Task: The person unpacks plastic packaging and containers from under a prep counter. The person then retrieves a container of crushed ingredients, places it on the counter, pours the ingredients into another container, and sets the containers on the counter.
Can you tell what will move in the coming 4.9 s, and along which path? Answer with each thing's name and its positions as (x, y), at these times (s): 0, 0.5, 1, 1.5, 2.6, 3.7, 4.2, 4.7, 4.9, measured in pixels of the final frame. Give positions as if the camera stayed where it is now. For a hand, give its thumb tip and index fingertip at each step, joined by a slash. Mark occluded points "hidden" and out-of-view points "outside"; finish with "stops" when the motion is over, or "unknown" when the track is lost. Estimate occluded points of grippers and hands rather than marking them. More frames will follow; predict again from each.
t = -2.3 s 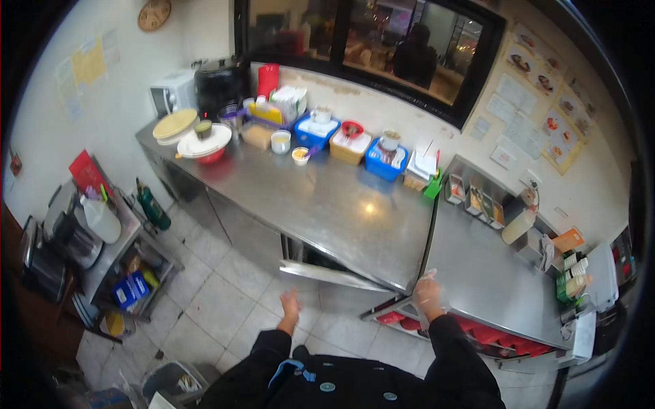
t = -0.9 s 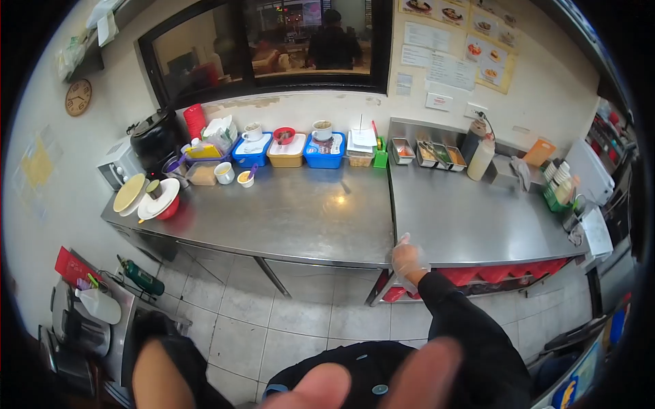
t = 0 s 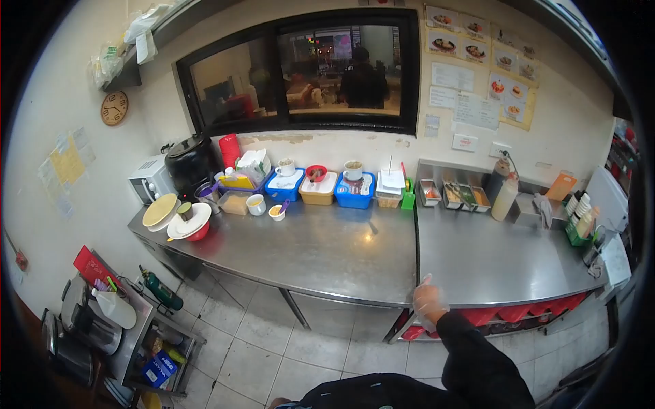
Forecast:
left hand: (298, 399)/(292, 394) (316, 398)/(313, 394) (312, 394)/(309, 390) (315, 395)/(313, 391) (290, 388)/(289, 387) (270, 352)/(270, 354) (265, 344)/(263, 346) (269, 350)/(268, 353) (264, 348)/(264, 353)
right hand: (420, 294)/(429, 277) (419, 292)/(429, 277) (419, 291)/(427, 276) (419, 292)/(429, 276) (299, 258)/(297, 252) (237, 228)/(232, 220) (205, 294)/(202, 297) (189, 289)/(190, 291) (197, 251)/(195, 247)

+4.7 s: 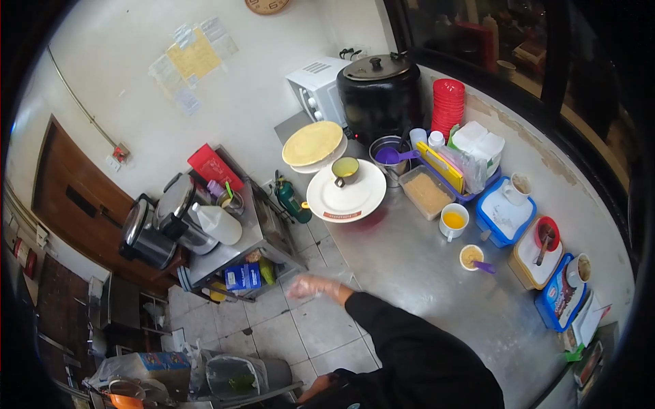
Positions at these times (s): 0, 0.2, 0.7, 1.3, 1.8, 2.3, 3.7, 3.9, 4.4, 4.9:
left hand: (339, 381)/(337, 377) (334, 381)/(333, 378) (340, 367)/(340, 362) (338, 354)/(339, 350) (317, 334)/(317, 333) (311, 345)/(311, 343) (367, 299)/(362, 274) (361, 304)/(363, 287) (285, 347)/(283, 351) (279, 353)/(283, 357)
right hand: (296, 295)/(298, 293) (332, 256)/(333, 247) (409, 293)/(416, 276) (376, 315)/(353, 310) (393, 296)/(394, 305) (369, 277)/(376, 280) (394, 308)/(397, 288) (376, 309)/(376, 289) (301, 307)/(303, 300) (258, 296)/(262, 295)

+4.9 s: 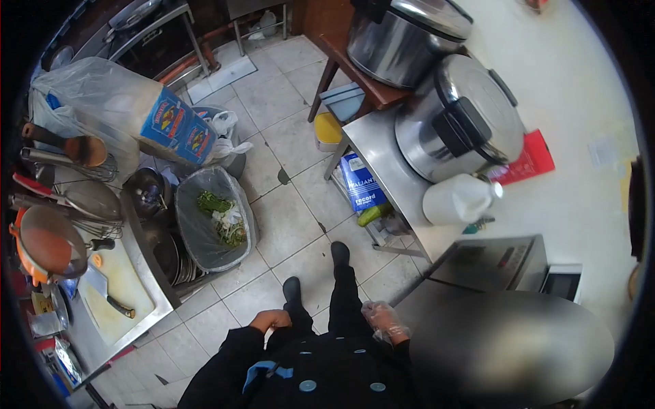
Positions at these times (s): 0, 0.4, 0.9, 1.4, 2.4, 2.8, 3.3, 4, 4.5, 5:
blue Valiant record book: (361, 184) (361, 184) (361, 178) (359, 167) (383, 154) stops
stack of white paper slips in clear plastic: hidden hidden hidden (350, 176) (350, 176) (350, 176) (350, 176) (350, 176) (350, 168) (337, 179)
left hand: (289, 330)/(283, 329) (313, 255)/(313, 254) (308, 206)/(306, 203) (309, 207)/(306, 202) (306, 206)/(302, 202) (304, 207)/(300, 203) (302, 209)/(298, 204) (303, 210)/(299, 205) (303, 211)/(299, 206) (309, 196)/(306, 187)
right hand: (364, 312)/(365, 311) (361, 223)/(365, 218) (351, 196)/(359, 181) (363, 191)/(367, 183) (358, 176)/(360, 162) (357, 177)/(351, 170) (357, 194)/(354, 184) (370, 170)/(372, 168) (345, 169)/(346, 162) (346, 176)/(351, 171)

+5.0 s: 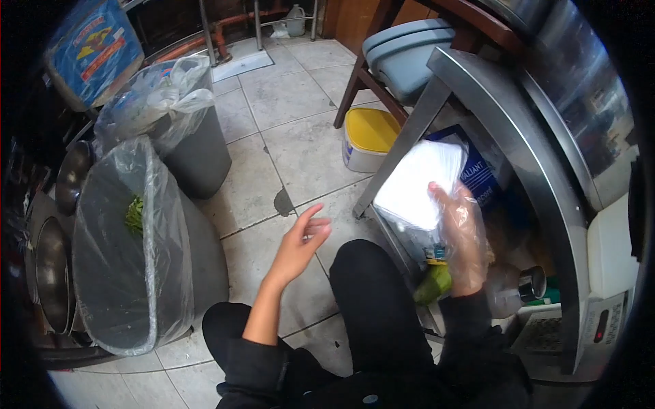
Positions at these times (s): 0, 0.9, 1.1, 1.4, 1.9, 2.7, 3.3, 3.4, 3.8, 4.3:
stack of white paper slips in clear plastic: (420, 184) (278, 234) (285, 239) (282, 242) (279, 249) (288, 255) (290, 244) (289, 244) (280, 246) (274, 252)
left hand: (327, 232)/(321, 212) (290, 228)/(261, 187) (298, 250)/(263, 194) (305, 251)/(269, 197) (289, 231)/(285, 205) (286, 224)/(295, 210) (281, 240)/(282, 206) (280, 240)/(283, 206) (286, 239)/(274, 200) (280, 244)/(268, 195)
right hand: (434, 187)/(439, 179) (294, 233)/(291, 196) (306, 245)/(291, 211) (299, 248)/(290, 206) (301, 261)/(280, 214) (297, 236)/(286, 212) (304, 224)/(295, 201) (303, 224)/(295, 199) (295, 254)/(287, 217) (286, 259)/(282, 213)

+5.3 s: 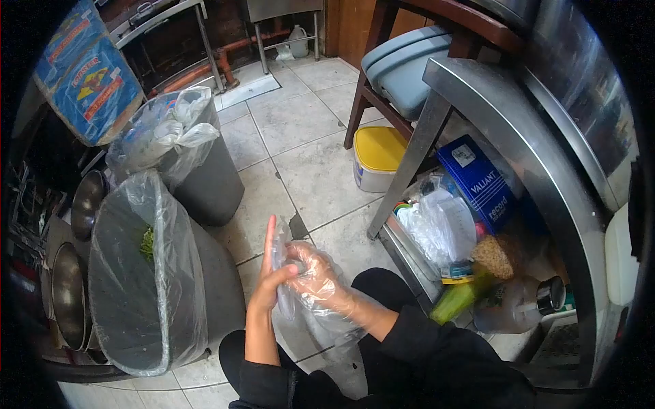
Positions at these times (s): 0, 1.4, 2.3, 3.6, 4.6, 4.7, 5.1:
stack of white paper slips in clear plastic: (292, 302) (278, 275) (276, 277) (306, 290) (307, 284) (313, 282) (304, 272)
left hand: (289, 269)/(274, 222) (270, 252)/(264, 228) (269, 259)/(263, 227) (309, 285)/(311, 253) (295, 281)/(308, 263) (304, 277)/(309, 253) (303, 258)/(295, 253)
right hand: (283, 278)/(286, 249) (292, 267)/(297, 260) (304, 268)/(289, 264) (315, 245)/(311, 236) (328, 237)/(332, 241) (331, 236)/(333, 241) (334, 236)/(335, 235)

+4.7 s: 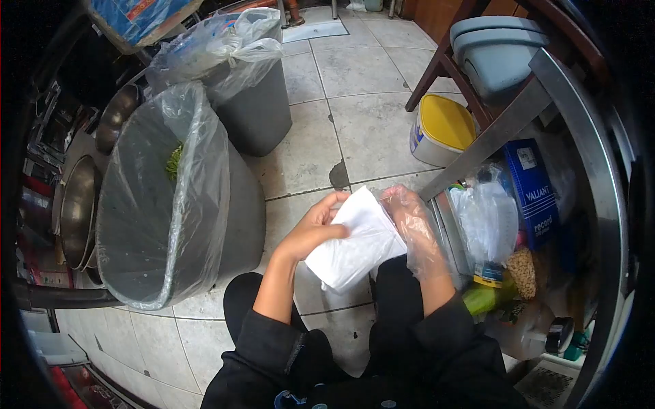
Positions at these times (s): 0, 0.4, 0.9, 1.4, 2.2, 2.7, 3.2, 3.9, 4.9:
stack of white paper slips in clear plastic: (354, 240) (348, 227) (238, 159) (77, 178) (241, 32) hidden hidden hidden hidden
clear plastic bag with printed paper: (489, 220) (489, 220) (489, 220) (489, 220) (489, 220) (489, 220) (497, 213) (519, 217) (512, 228)
plastic bag of crumpled white tissues: (466, 220) (466, 220) (466, 220) (466, 220) (466, 220) (466, 220) (466, 220) (466, 220) (371, 249)
left hand: (349, 233)/(360, 207) (352, 210)/(345, 203) (161, 178)/(168, 170) (31, 204)/(35, 198) (214, 22)/(220, 22) (212, 42)/(199, 55) (210, 55)/(206, 59) (448, 168)/(442, 159) (353, 189)/(374, 194)
right hand: (386, 194)/(385, 201) (391, 195)/(391, 195) (386, 188)/(387, 185) (329, 242)/(332, 246) (457, 203)/(447, 184) (496, 260)/(497, 257) (495, 235)/(504, 218) (519, 227)/(526, 219) (411, 228)/(408, 221)

